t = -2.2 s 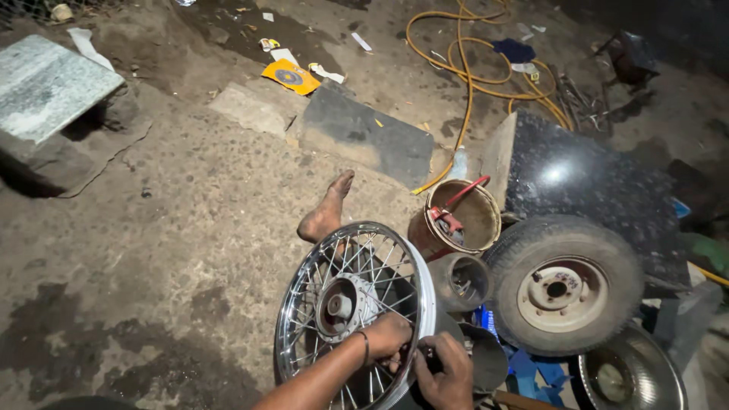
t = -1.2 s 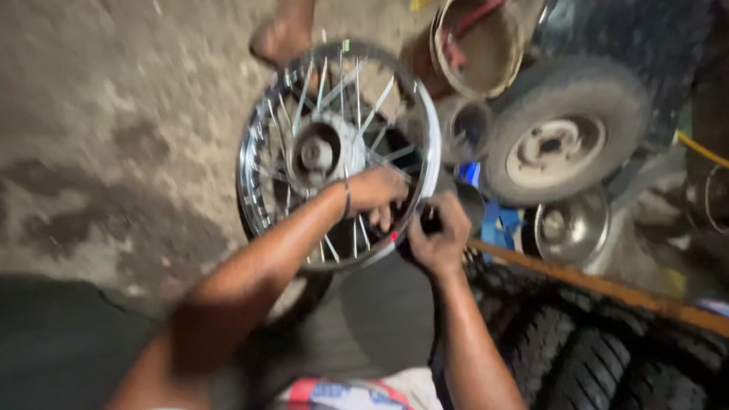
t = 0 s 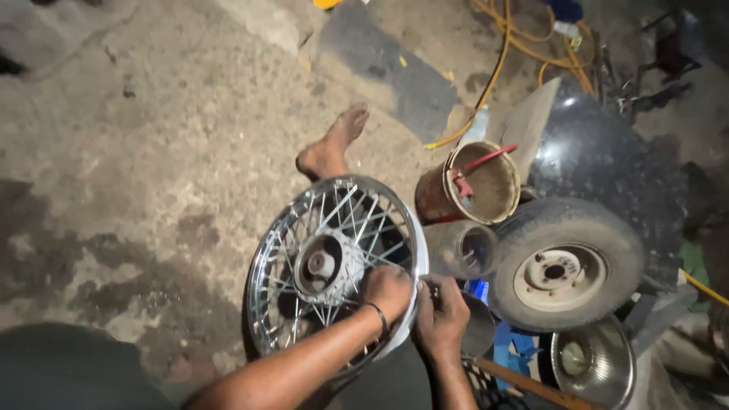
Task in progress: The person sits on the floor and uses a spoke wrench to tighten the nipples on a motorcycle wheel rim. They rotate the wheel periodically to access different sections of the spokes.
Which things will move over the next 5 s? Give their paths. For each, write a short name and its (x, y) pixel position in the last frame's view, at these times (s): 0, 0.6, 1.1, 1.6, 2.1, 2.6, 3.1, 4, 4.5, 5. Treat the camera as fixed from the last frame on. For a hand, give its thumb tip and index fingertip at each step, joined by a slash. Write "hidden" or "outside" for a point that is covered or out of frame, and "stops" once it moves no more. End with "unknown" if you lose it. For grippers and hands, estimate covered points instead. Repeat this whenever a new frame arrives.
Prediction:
chrome spoked motorcycle wheel: (333, 271) (338, 273) (338, 273) (340, 274) (340, 273) (338, 274) (339, 274) (335, 271) (314, 288) (317, 288)
small metal spoke wrench: (435, 293) (449, 300) (460, 305) (459, 306) (459, 305) (460, 304) hidden hidden (453, 299) (452, 299)
left hand: (409, 276)/(406, 284) (393, 322)/(405, 296) (396, 330)/(400, 313) (394, 328)/(403, 303) (396, 326)/(398, 311) (401, 325)/(401, 320) (385, 343)/(397, 332) (398, 355)/(397, 333) (400, 245)/(378, 262) (385, 284)/(384, 275)
right hand: (424, 286)/(428, 279) (434, 293)/(441, 290) (442, 291)/(445, 293) (441, 291)/(445, 296) (441, 291)/(445, 296) (442, 292)/(446, 295) (443, 292)/(446, 295) (435, 285)/(442, 289) stops

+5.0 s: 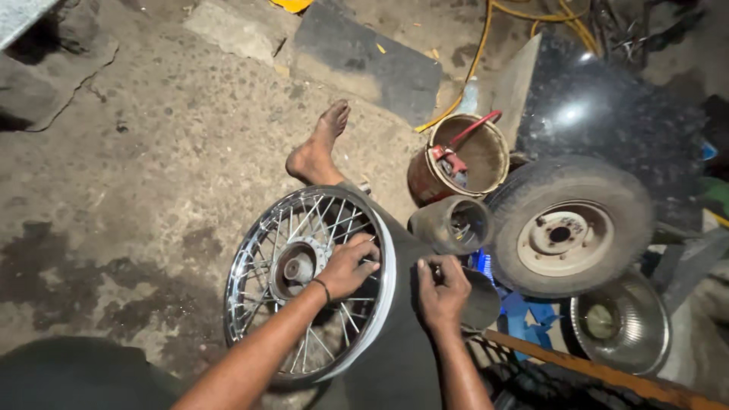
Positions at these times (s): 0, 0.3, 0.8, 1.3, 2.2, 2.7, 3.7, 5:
left hand: (375, 266)/(374, 258) (380, 263)/(376, 260) (380, 263)/(381, 259) (377, 274)/(377, 264) (381, 271)/(380, 270) (383, 284)/(380, 294) (386, 276)/(388, 290) (369, 313)/(370, 297)

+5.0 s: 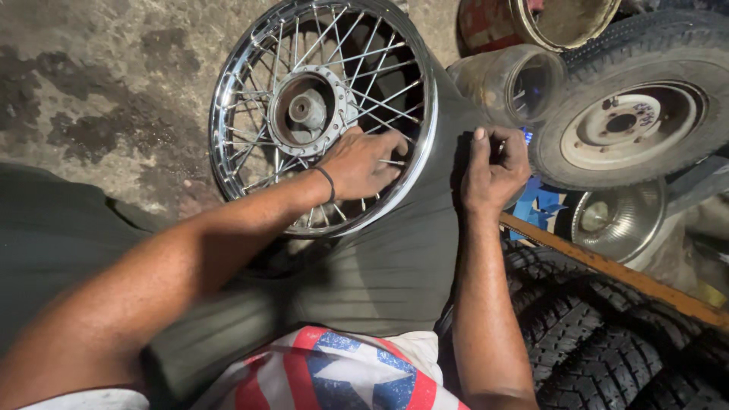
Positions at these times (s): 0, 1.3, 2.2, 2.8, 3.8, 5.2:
chrome spoked motorcycle wheel: (320, 115) (320, 118) (321, 116) (324, 115) (222, 97) (230, 104)
small metal spoke wrench: (501, 147) (501, 148) (503, 149) (500, 143) (198, 81) hidden
left hand: (391, 174)/(395, 156) (381, 188)/(391, 176) (370, 201)/(375, 194) (377, 219)/(373, 190) (90, 68)/(127, 73) (122, 69)/(139, 73)
right hand: (481, 131)/(485, 136) (480, 132)/(483, 138) (484, 132)/(486, 138) (483, 128)/(484, 135) (211, 82)/(200, 72) (191, 83)/(205, 82)

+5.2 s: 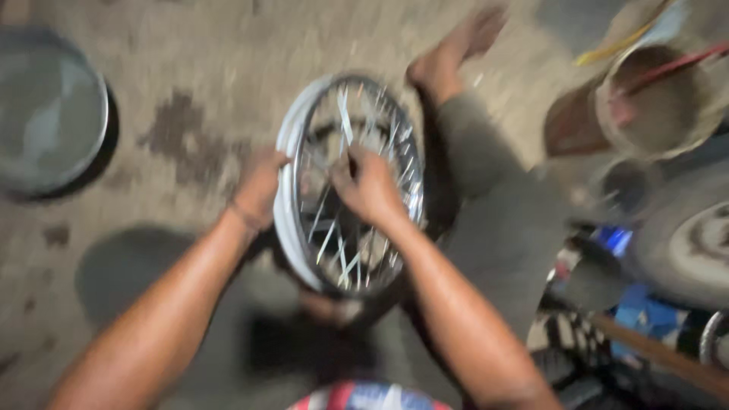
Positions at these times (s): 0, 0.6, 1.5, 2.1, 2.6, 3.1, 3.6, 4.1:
chrome spoked motorcycle wheel: (351, 184) (371, 195) (367, 176) (357, 161) (331, 163) (337, 167) stops
small metal spoke wrench: hidden hidden hidden (344, 156) (345, 169) (345, 179) (277, 188) (282, 191)
left hand: (288, 156)/(297, 159) (329, 147)/(336, 144) (330, 147)/(339, 150) (315, 147)/(327, 148) (259, 116)/(263, 134) (260, 123)/(272, 143) (248, 131)/(270, 144) (247, 123)/(275, 139)
right hand: (331, 168)/(340, 167) (345, 180)/(354, 189) (347, 193)/(354, 201) (350, 161)/(359, 157) (384, 159)/(383, 150) (341, 182)/(342, 167) (284, 184)/(279, 168) (282, 186)/(281, 167)

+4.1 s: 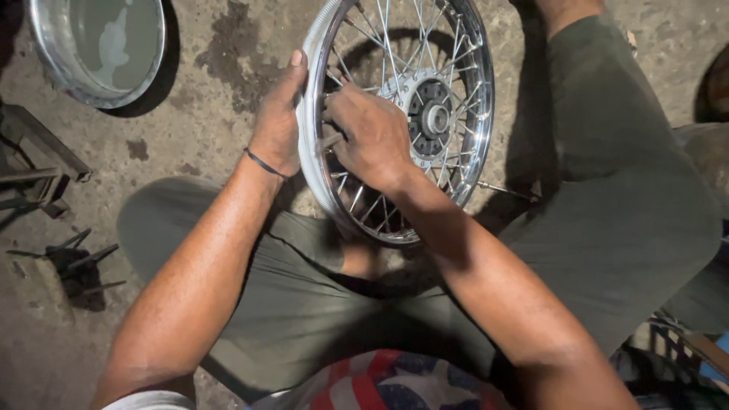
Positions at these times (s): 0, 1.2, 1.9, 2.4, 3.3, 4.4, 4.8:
chrome spoked motorcycle wheel: (399, 112) (398, 113) (396, 113) (395, 113) (374, 119) stops
small metal spoke wrench: (329, 141) (328, 160) (333, 188) (329, 164) (322, 114) (305, 117) (310, 156)
left hand: (293, 54)/(327, 75) (285, 57)/(319, 65) (286, 53)/(323, 52) (347, 79)/(363, 45) (271, 49)/(301, 79) (275, 50)/(310, 75) (272, 46)/(313, 71)
right hand: (330, 134)/(330, 113) (328, 162)/(319, 142) (343, 185)/(331, 161) (367, 162)/(354, 134) (333, 116)/(314, 94) (312, 126)/(301, 106) (312, 150)/(304, 130)

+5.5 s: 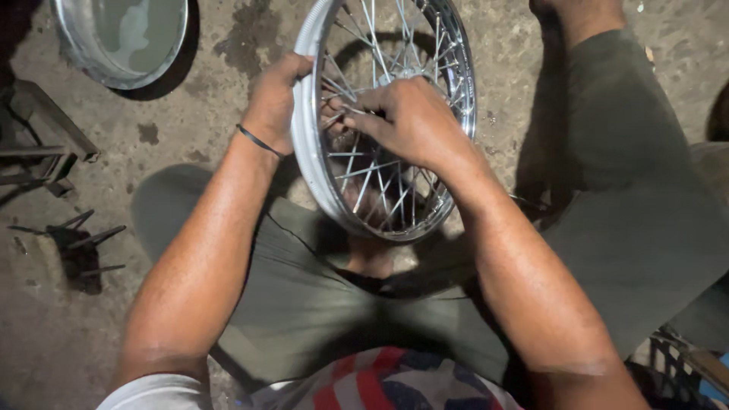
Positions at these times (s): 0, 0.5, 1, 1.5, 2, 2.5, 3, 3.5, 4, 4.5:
small metal spoke wrench: (354, 110) (360, 83) hidden hidden hidden hidden hidden (336, 136) (327, 131) (336, 170)
left hand: (305, 55)/(331, 72) (313, 52)/(332, 44) (322, 49)/(335, 53) (322, 46)/(335, 49) (321, 50)/(331, 55) (319, 54)/(330, 52) (316, 53)/(328, 51) (306, 52)/(317, 48) (308, 51)/(319, 51) (311, 50)/(323, 43)
right hand: (354, 120)/(356, 111) (361, 87)/(372, 86) (346, 126)/(364, 122) (356, 109)/(371, 108) (350, 100)/(369, 103) (366, 83)/(364, 72) (354, 77)/(368, 67) (345, 142)/(336, 120) (329, 141)/(331, 119) (338, 167)/(336, 150)

